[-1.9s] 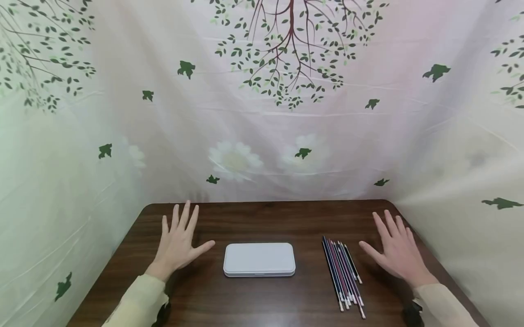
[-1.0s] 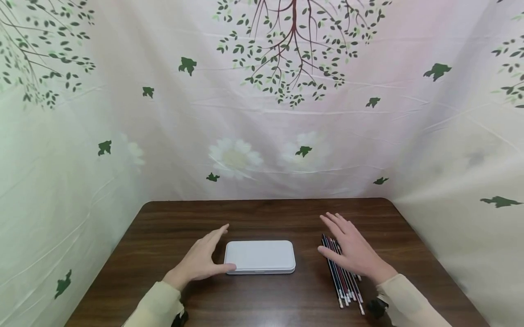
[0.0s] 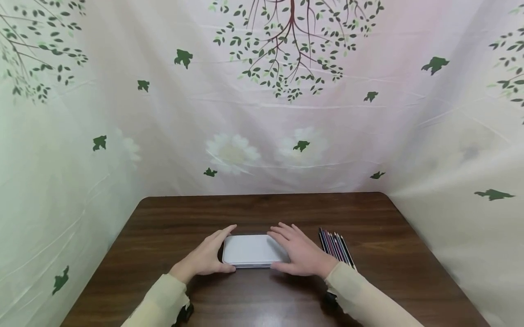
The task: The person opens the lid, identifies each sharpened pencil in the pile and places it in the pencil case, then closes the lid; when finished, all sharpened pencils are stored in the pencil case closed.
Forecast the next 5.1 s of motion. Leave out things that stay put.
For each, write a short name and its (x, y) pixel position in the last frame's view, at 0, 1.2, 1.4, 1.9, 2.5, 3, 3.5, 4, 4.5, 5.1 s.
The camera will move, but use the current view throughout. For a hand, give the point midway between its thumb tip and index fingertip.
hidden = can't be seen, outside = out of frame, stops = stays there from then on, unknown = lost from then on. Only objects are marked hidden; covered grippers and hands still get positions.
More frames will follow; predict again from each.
right hand: (273, 251) (264, 256) (264, 256) (264, 256) (264, 256) (265, 254) (266, 255) (267, 249) (268, 247) (278, 234)

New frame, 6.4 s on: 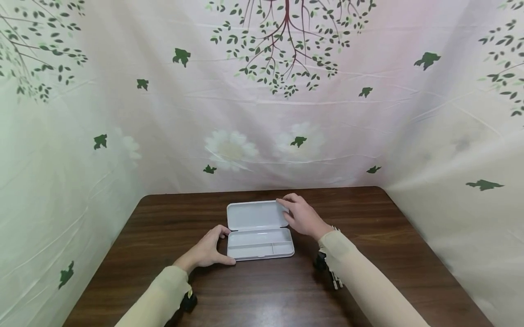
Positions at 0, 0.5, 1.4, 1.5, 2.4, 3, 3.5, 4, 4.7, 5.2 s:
right hand: (284, 208) (286, 212) (289, 217) (288, 217) (291, 211) (320, 224) (341, 239) (355, 251) (353, 254) (352, 254)

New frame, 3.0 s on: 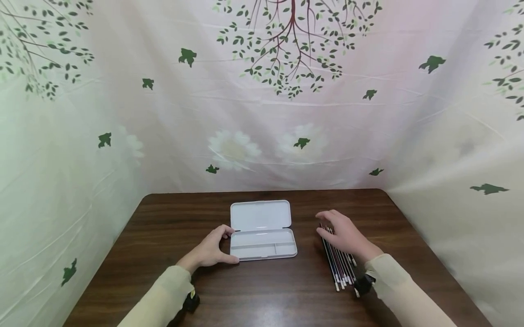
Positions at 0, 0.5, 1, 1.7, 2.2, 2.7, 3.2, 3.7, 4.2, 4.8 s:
short black pencil: hidden hidden (348, 248) (348, 248) (348, 248) (350, 247) (354, 246) (355, 247) (356, 243) (354, 236)
right hand: (322, 225) (343, 239) (358, 252) (355, 255) (355, 255) (359, 254) (363, 254) (364, 255) (367, 252) (363, 242)

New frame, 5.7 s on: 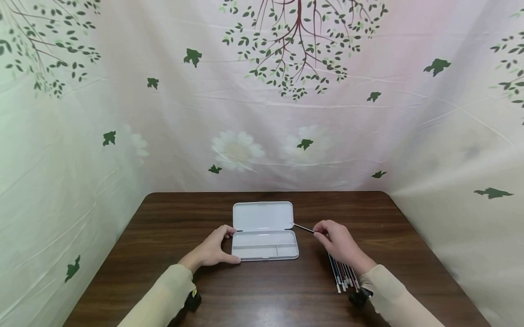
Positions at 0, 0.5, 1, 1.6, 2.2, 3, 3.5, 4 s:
short black pencil: (314, 232) (293, 236) (278, 242) (263, 256) (251, 268) hidden hidden hidden
left hand: (241, 248) (241, 248) (241, 249) (238, 254) (234, 261) (236, 258) (236, 245) (239, 240)
right hand: (320, 236) (299, 240) (285, 245) (269, 260) (258, 271) (260, 265) (274, 250) (301, 241)

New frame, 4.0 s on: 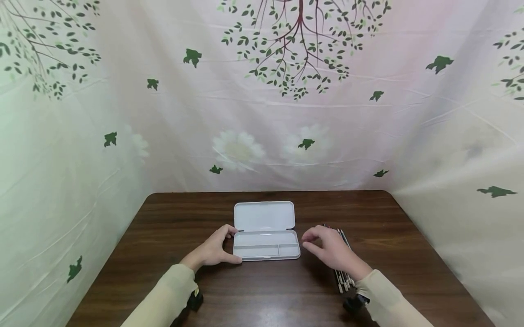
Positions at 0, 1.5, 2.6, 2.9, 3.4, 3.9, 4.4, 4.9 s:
short green pencil: (362, 263) (362, 263) (371, 257) (372, 257) (373, 254) stops
left hand: (242, 248) (247, 257) stops
right hand: (308, 246) (363, 251) (365, 254) (365, 254) (365, 252) stops

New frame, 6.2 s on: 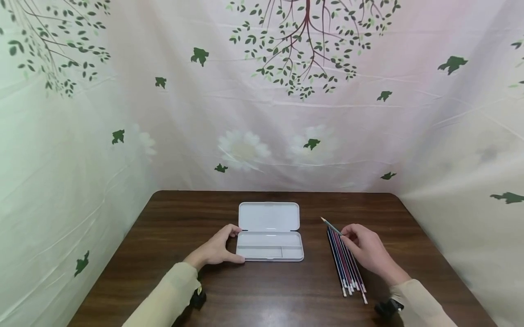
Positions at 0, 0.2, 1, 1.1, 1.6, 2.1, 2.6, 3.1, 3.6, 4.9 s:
short green pencil: (341, 233) (333, 232) (302, 237) (298, 238) (286, 244) (279, 246) (273, 248) (269, 252) (266, 253) (265, 256)
right hand: (348, 239) (340, 239) (307, 241) (304, 242) (291, 247) (286, 250) (280, 252) (275, 255) stops

